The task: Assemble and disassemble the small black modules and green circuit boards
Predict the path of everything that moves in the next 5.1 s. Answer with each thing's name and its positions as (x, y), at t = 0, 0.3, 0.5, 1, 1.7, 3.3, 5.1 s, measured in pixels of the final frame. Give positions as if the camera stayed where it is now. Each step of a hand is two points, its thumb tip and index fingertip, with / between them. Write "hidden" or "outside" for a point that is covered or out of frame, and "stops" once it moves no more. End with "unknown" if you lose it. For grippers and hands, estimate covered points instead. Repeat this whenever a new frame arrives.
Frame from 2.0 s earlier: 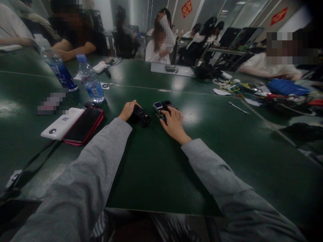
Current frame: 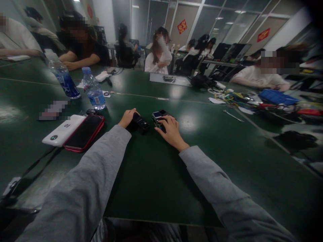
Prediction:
green circuit board with small screen: (158, 119) (157, 121) (157, 121) (157, 120) (156, 120) (274, 163) hidden
right hand: (157, 127)/(158, 122) (168, 121)/(169, 115) (168, 123)/(168, 115) (155, 127)/(155, 119) (156, 128)/(155, 119) (236, 154)/(236, 143) unknown

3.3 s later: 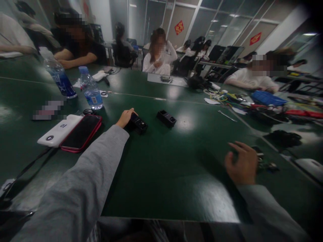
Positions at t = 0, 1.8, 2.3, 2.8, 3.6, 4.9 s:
black plastic module casing: (167, 119) hidden (154, 113) (143, 110) stops
black plastic module casing: (138, 122) (138, 121) (137, 122) (138, 119) (163, 116) (163, 116)

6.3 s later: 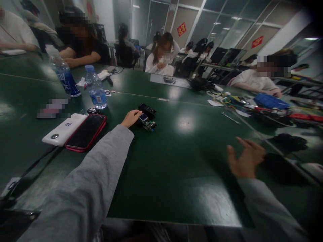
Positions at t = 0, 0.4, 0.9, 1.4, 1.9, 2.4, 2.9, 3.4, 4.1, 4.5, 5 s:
green circuit board with small screen: (147, 122) (151, 125) (153, 124) (152, 125) (157, 123) stops
right hand: (217, 146)/(224, 133) (152, 135)/(152, 123) (159, 128)/(157, 126) (156, 132)/(154, 125) (164, 124)/(162, 123) (161, 126)/(161, 123) (157, 128)/(160, 123) stops

